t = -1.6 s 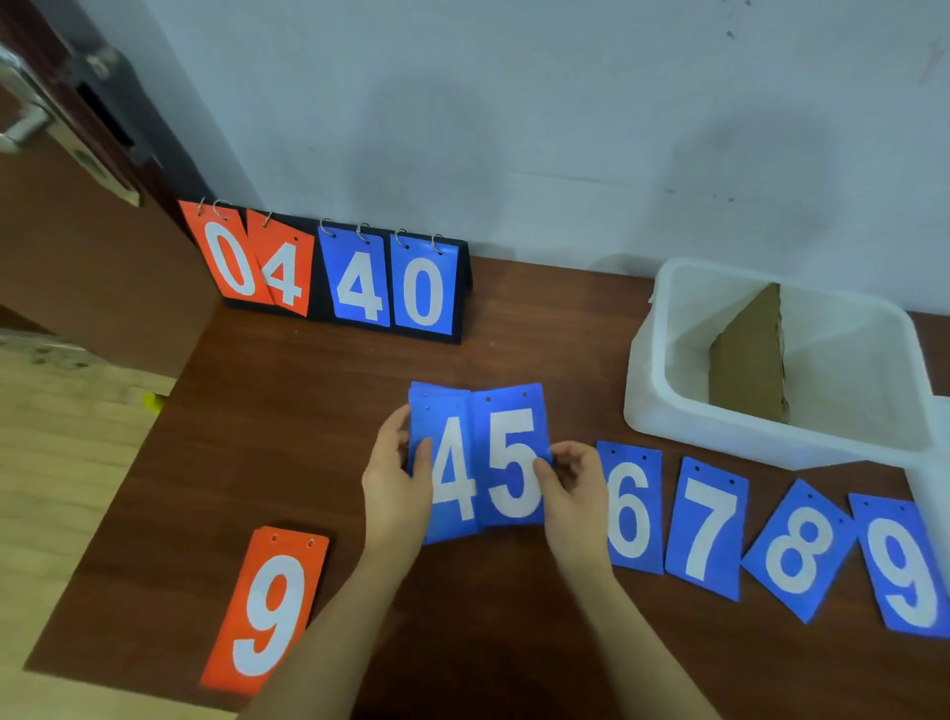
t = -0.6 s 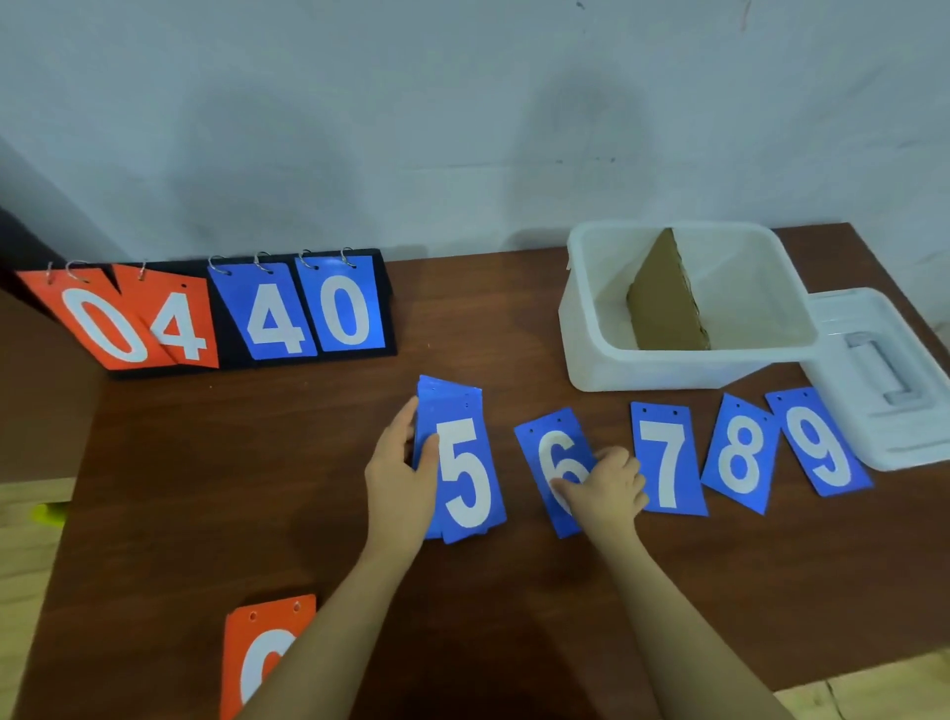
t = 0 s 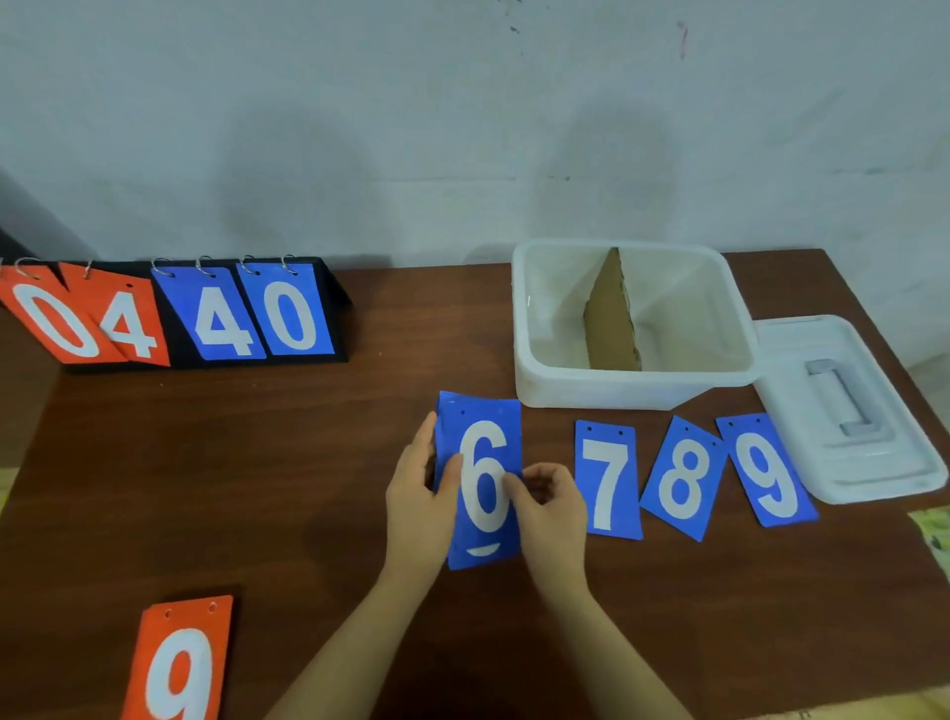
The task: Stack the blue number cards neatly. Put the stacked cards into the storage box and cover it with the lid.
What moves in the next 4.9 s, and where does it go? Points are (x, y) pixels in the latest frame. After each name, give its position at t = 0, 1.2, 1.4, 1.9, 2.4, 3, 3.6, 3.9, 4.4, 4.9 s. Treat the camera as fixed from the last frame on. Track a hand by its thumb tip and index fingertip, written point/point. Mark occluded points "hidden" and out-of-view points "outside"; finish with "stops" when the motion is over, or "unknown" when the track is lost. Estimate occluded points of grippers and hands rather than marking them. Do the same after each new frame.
stack of blue number cards: (478, 482) (575, 500) (583, 497) (576, 501) (592, 504) (621, 495) (592, 505) (608, 508) (632, 516) (625, 526)
blue number 7 card: (607, 478) (564, 489) (572, 486) (565, 489) (580, 491) hidden hidden hidden hidden hidden
blue number 8 card: (684, 477) (684, 477) (687, 475) (649, 491) (653, 474) (613, 497) (587, 507) hidden hidden hidden
blue number 9 card: (766, 469) (766, 469) (766, 469) (766, 469) (766, 469) (724, 477) (675, 480) (603, 508) hidden hidden
left hand: (456, 454)/(432, 413) (553, 474)/(521, 434) (562, 471)/(528, 433) (557, 475)/(524, 441) (569, 479)/(540, 446) (602, 468)/(561, 436) (575, 480)/(540, 449) (598, 479)/(572, 456) (620, 509)/(614, 478) (608, 512)/(597, 500)
right hand: (507, 470)/(520, 472) (581, 489)/(601, 475) (682, 470)/(703, 478) (659, 504)/(705, 490) (684, 480)/(701, 472) (706, 503)/(717, 475) (702, 490)/(718, 483) (623, 510)/(636, 518) (647, 482)/(653, 477) (650, 494)/(657, 498)

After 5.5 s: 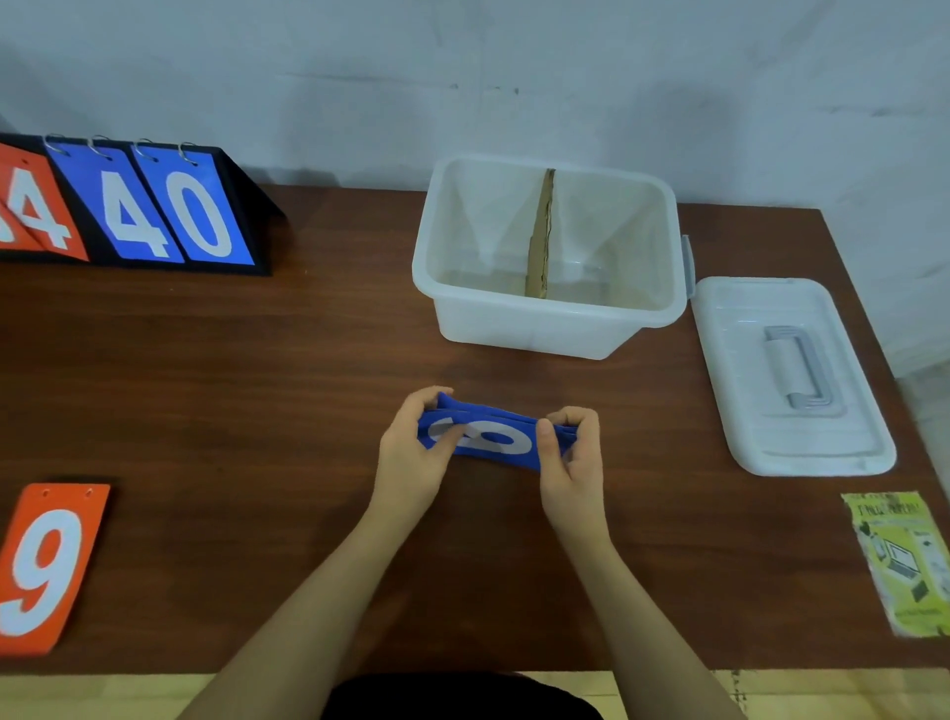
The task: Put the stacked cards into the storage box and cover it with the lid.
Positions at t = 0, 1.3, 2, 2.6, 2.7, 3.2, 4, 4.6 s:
stack of blue number cards: (494, 435) (487, 413) (471, 194) (492, 207) (490, 214) (484, 265) stops
left hand: (463, 429)/(451, 387) (468, 405)/(457, 364) (442, 162)/(421, 109) (459, 146)/(462, 104) (466, 149)/(479, 122) (470, 221)/(474, 223) (464, 202)/(473, 173) (148, 427)/(141, 395)
right hand: (536, 423)/(543, 421) (516, 390)/(496, 362) (516, 163)/(554, 94) (542, 147)/(535, 136) (543, 156)/(539, 149) (529, 229)/(517, 223) (519, 206)/(516, 199) (235, 390)/(234, 387)

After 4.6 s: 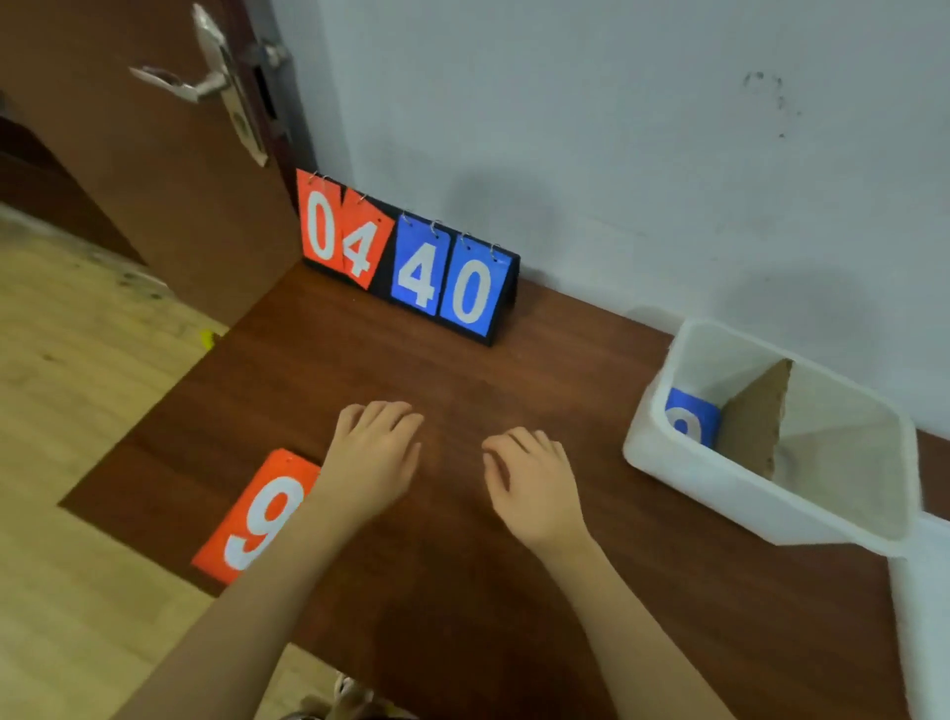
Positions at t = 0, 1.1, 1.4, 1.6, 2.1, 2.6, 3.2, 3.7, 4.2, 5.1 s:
stack of orange number cards: (261, 517) (260, 528) (308, 523) (348, 512) (641, 442) (934, 447) (781, 485) (762, 467) stops
white box lid with gray handle: (928, 616) (928, 616) (928, 616) (928, 616) (928, 616) (928, 616) (928, 616) (928, 616) (928, 616) outside
left hand: (409, 454)/(414, 427) (281, 481)/(297, 440) (310, 460)/(332, 439) (350, 452)/(372, 427) (639, 389)/(666, 354) (945, 394)/outside (811, 449)/(828, 448) (816, 417)/(814, 402) outside (938, 605)/(932, 553)
right hand: (488, 455)/(481, 449) (302, 489)/(293, 474) (356, 489)/(354, 468) (394, 475)/(392, 459) (710, 421)/(708, 397) outside (879, 466)/(838, 458) (873, 451)/(858, 430) outside outside

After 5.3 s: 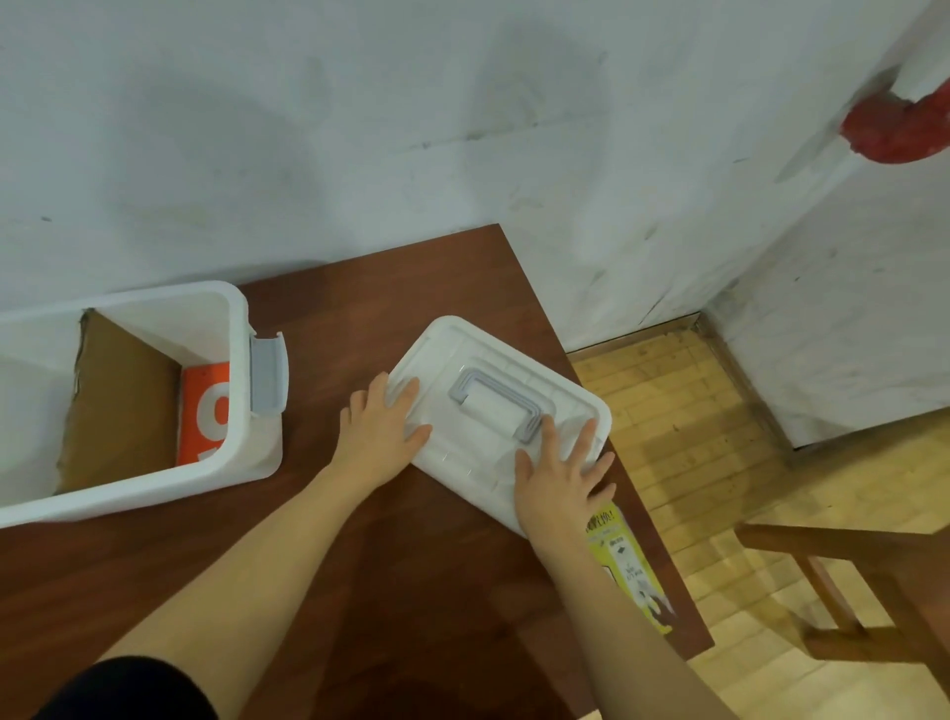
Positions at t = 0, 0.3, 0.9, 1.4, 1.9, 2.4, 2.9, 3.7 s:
white box lid with gray handle: (491, 420) (489, 414) (264, 346) (55, 388) (63, 397) (69, 404) (84, 397) (92, 386)
left hand: (426, 420)/(412, 375) (423, 415)/(406, 376) (158, 391)/(114, 336) outside outside outside outside (18, 423)/outside
right hand: (520, 450)/(548, 414) (534, 443)/(552, 408) (351, 370)/(359, 324) (147, 381)/(160, 348) (159, 389)/(167, 353) (165, 395)/(166, 334) (152, 378)/(169, 334) (136, 368)/(175, 315)

